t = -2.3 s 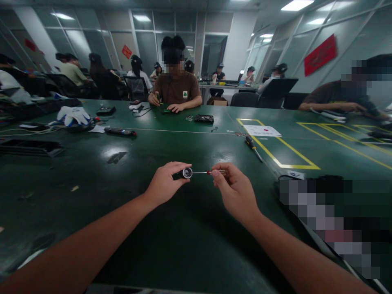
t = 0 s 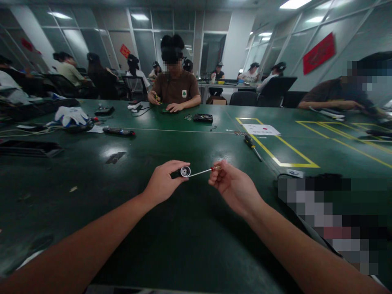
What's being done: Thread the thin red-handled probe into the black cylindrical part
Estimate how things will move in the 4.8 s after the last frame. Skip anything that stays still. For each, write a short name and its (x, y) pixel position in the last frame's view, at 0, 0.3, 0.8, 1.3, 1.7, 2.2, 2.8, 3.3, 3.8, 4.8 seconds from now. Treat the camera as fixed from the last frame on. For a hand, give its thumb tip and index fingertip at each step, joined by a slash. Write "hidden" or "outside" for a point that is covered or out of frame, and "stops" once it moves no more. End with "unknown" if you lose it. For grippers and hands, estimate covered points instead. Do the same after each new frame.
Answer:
right hand: (221, 158)/(214, 166) (224, 160)/(217, 161) (211, 171)/(207, 168) (215, 165)/(210, 166) (222, 157)/(216, 163) (222, 160)/(216, 161) (219, 163)/(210, 168) (217, 163)/(212, 165) (226, 156)/(220, 160) (216, 166)/(208, 172)

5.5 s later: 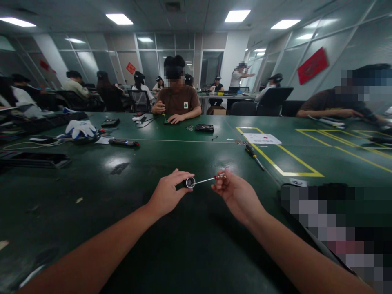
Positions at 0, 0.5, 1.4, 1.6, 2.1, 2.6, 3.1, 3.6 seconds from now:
black cylindrical part with silver rim: (189, 182) (188, 182) (188, 182) (187, 181) (187, 182) (186, 183) (184, 181) (198, 205)
thin red-handled probe: (217, 178) (215, 178) (217, 180) (217, 179) (212, 178) (209, 179) (210, 180) (219, 171)
left hand: (191, 187)/(196, 175) (191, 187)/(195, 174) (189, 185)/(194, 175) (187, 185)/(193, 174) (189, 186)/(193, 174) (187, 185)/(194, 177) (185, 185)/(190, 174) (198, 208)/(209, 201)
right hand: (226, 166)/(220, 173) (222, 171)/(216, 172) (220, 170)/(218, 179) (222, 169)/(219, 175) (218, 175)/(213, 174) (214, 176)/(210, 175) (215, 175)/(211, 176) (226, 169)/(221, 168)

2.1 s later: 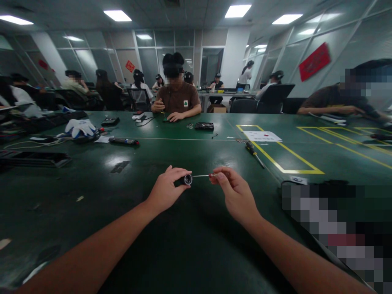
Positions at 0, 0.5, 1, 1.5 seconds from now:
black cylindrical part with silver rim: (186, 180) (186, 181) (184, 179) (197, 202)
thin red-handled probe: (211, 176) (208, 176) (209, 178) (219, 169)
left hand: (188, 184)/(192, 172) (187, 183)/(194, 175) (185, 183)/(190, 172) (197, 206)/(209, 198)
right hand: (217, 172)/(213, 171) (214, 174)/(209, 173) (215, 173)/(210, 174) (225, 167)/(221, 166)

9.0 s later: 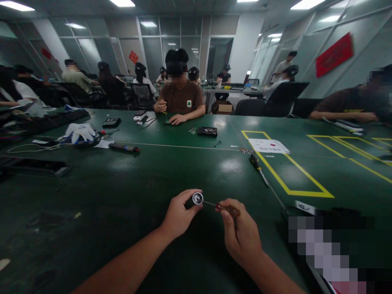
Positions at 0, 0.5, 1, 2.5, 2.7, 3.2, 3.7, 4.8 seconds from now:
thin red-handled probe: (219, 207) (216, 211) (218, 213) (217, 211) (216, 214) stops
right hand: (224, 210)/(218, 206) (219, 213)/(215, 208) (215, 213)/(213, 206) (221, 213)/(216, 210) (220, 214)/(215, 212) (219, 216)/(215, 212) stops

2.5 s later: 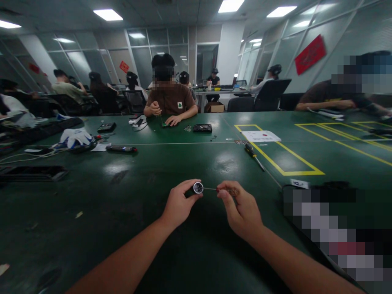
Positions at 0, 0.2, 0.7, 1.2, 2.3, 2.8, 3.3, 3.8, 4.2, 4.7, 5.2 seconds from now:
thin red-handled probe: (218, 189) (218, 192) (216, 193) (216, 191) (216, 191) (218, 192) (216, 192) (215, 192) (216, 185) (220, 181) (215, 186)
right hand: (222, 190)/(217, 189) (221, 191)/(217, 190) (221, 192)/(216, 190) (220, 193)/(216, 191) (219, 193)/(215, 192) (222, 193)/(218, 191) (220, 193)/(215, 191) (223, 186)/(214, 190) (222, 180)/(218, 181) (228, 175)/(224, 176) (222, 184)/(217, 181)

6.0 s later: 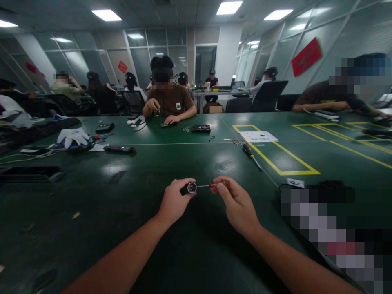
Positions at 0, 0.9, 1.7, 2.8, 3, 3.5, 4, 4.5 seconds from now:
right hand: (217, 182)/(213, 182) (216, 187)/(211, 183) (212, 194)/(206, 189) (213, 190)/(209, 186) (212, 193)/(206, 197) (217, 184)/(213, 183) (226, 176)/(221, 178) (219, 185)/(215, 183)

